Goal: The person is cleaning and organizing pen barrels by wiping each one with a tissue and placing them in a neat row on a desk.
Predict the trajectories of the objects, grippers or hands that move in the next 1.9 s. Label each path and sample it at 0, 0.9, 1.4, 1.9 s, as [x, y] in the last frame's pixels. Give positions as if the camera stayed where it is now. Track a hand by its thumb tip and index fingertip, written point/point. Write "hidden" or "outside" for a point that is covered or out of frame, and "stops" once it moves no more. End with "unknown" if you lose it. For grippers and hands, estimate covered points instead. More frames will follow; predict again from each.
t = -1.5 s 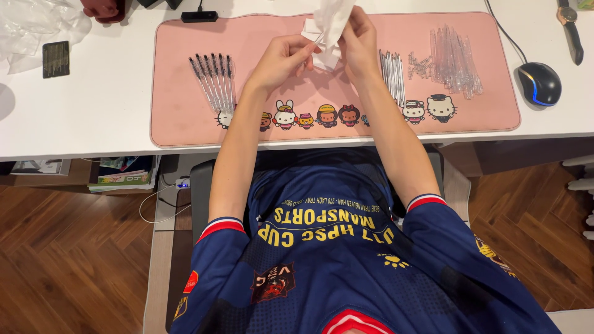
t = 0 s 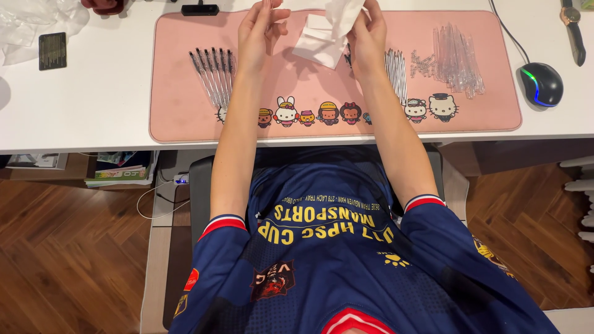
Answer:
white tissue: [332, 28] [334, 28] [304, 29] [314, 39]
thin pen barrel: [299, 10] [294, 11] [283, 12] hidden
left hand: [266, 4]/[279, 4] [268, 3]/[279, 5] [265, 5]/[274, 6] [292, 21]/[297, 29]
right hand: [352, 8]/outside [358, 14]/[352, 9] [317, 40]/[299, 5] [331, 8]/[331, 11]

